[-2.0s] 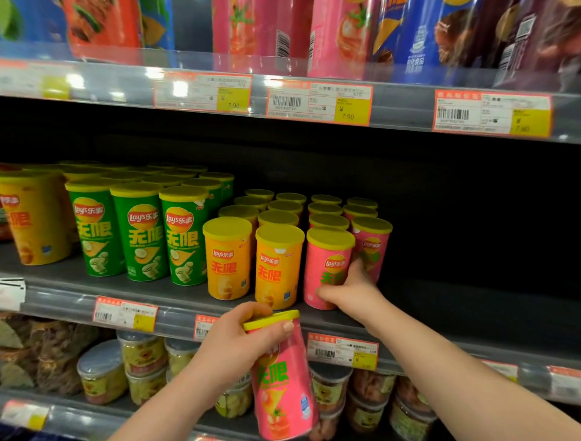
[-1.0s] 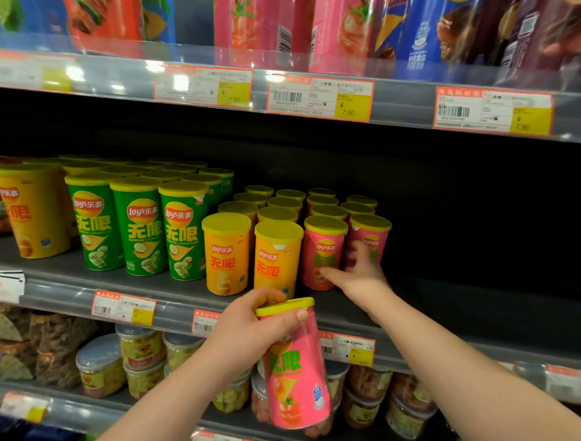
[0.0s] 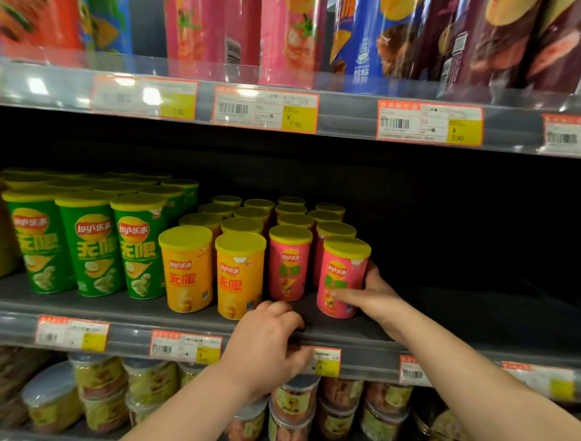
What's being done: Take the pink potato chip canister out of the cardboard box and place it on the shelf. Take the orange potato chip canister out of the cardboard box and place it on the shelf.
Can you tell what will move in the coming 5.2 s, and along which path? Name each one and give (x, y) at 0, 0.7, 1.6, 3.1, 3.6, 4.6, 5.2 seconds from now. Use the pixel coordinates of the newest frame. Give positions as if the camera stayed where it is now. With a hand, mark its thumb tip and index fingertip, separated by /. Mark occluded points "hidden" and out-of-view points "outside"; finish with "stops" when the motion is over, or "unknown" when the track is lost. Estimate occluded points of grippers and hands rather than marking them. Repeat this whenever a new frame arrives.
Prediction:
pink potato chip canister: (341, 277) (333, 267) (349, 268) hidden hidden hidden hidden
left hand: (314, 352)/(301, 337) (315, 350)/(305, 324) (313, 354)/(297, 339) outside unknown
right hand: (326, 293)/(345, 257) (317, 285)/(331, 254) (325, 284)/(345, 254) outside unknown

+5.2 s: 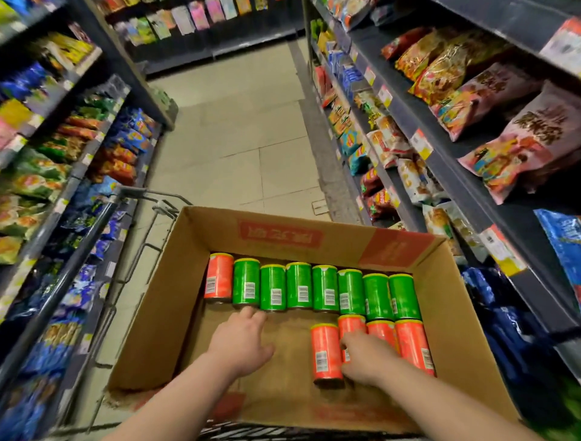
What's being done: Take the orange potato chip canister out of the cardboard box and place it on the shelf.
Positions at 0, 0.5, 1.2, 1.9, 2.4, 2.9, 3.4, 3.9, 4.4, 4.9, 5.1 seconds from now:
orange potato chip canister: (326, 353) (320, 346) (316, 346) (327, 346) (364, 337) (421, 364) outside hidden hidden hidden hidden
orange potato chip canister: (219, 277) (221, 271) (219, 279) (220, 290) (287, 309) (348, 321) (354, 422) outside hidden hidden hidden
left hand: (277, 341)/(268, 311) (237, 286)/(218, 260) (239, 287)/(216, 262) (233, 298)/(214, 275) (303, 319)/(268, 285) (353, 340)/(334, 284) outside/(356, 362) outside unknown
right hand: (342, 361)/(341, 344) (319, 359)/(329, 337) (303, 349)/(338, 323) (315, 351)/(338, 325) (349, 345)/(371, 315) (395, 366)/(436, 341) outside unknown

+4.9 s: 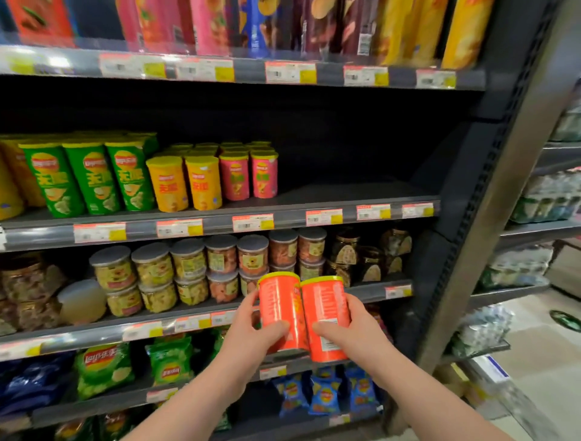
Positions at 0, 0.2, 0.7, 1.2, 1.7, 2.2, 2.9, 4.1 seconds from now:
orange potato chip canister: (326, 318) (345, 293) (343, 200) (318, 171) (304, 169) (299, 169) (296, 167) (300, 154)
orange potato chip canister: (282, 314) (305, 285) (304, 199) (273, 169) (292, 151) (299, 152) (306, 149) (323, 161)
left hand: (290, 317)/(262, 283) (311, 290)/(285, 259) (313, 211)/(291, 189) (278, 186)/(255, 166) (288, 177)/(260, 157) (293, 178)/(260, 160) (301, 176)/(270, 156) (294, 214)/(282, 211)
right hand: (310, 322)/(328, 292) (331, 293)/(346, 270) (334, 204)/(347, 189) (310, 179)/(324, 161) (296, 178)/(311, 158) (295, 182)/(305, 163) (295, 176)/(305, 161) (317, 174)/(326, 158)

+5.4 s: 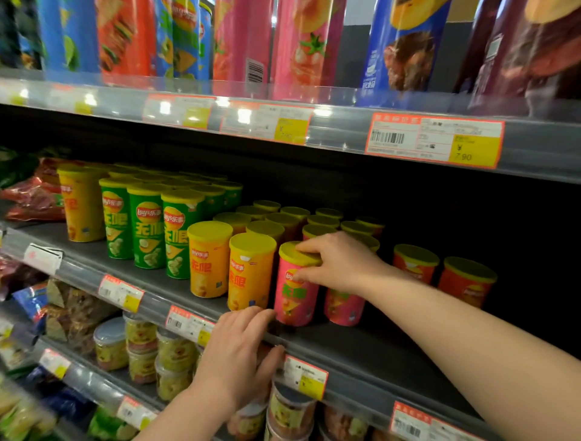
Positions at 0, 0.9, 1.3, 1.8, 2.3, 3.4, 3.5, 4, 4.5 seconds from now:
pink potato chip canister: (318, 234) (318, 234) (318, 234) (308, 239) stops
pink potato chip canister: (362, 244) (362, 244) (359, 245) (355, 246) (351, 247) (345, 247) stops
left hand: (280, 350)/(273, 316) (287, 348)/(271, 334) (288, 351)/(274, 336) (289, 352)/(275, 332) (288, 352)/(274, 334) (286, 353)/(273, 337) (285, 356)/(273, 340) (270, 407)/(272, 362) outside
right hand: (288, 271)/(289, 240) (332, 287)/(323, 246) (326, 238)/(324, 227) (308, 245)/(309, 231) (337, 247)/(343, 231) (338, 246)/(342, 238) (336, 256)/(341, 243) (307, 377)/(312, 342) outside

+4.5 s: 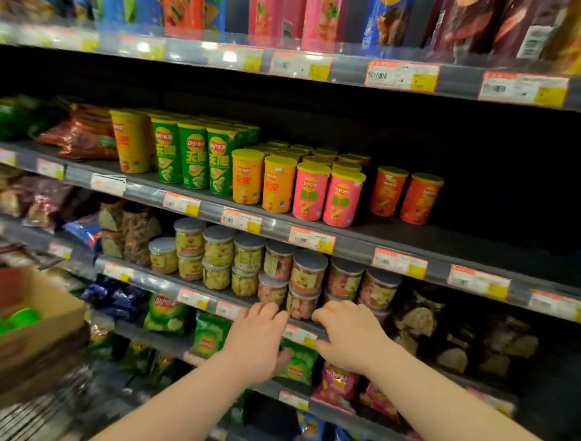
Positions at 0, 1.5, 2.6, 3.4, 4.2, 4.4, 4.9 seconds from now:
left hand: (292, 344)/(287, 308) outside outside outside outside outside outside
right hand: (311, 336)/(310, 310) outside outside/(4, 345) outside/(10, 368) outside outside outside

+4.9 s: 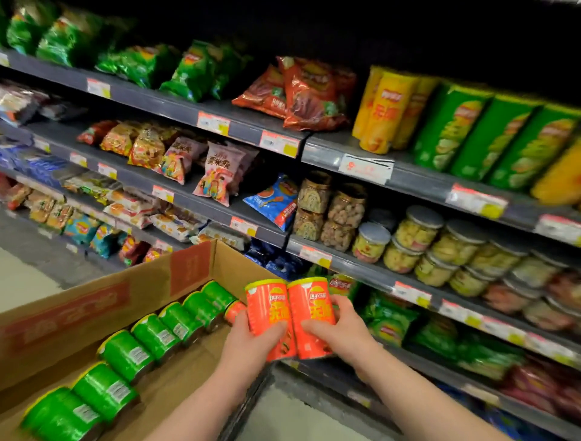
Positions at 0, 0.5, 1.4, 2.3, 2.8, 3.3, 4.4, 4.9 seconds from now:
orange potato chip canister: (312, 317) (481, 382) outside outside outside outside stops
orange potato chip canister: (271, 320) (416, 359) outside outside outside outside outside outside
left hand: (291, 323)/(272, 313) (438, 369)/(412, 343) outside outside outside outside outside outside
right hand: (299, 321)/(323, 295) (463, 379)/(487, 352) outside outside outside outside outside outside

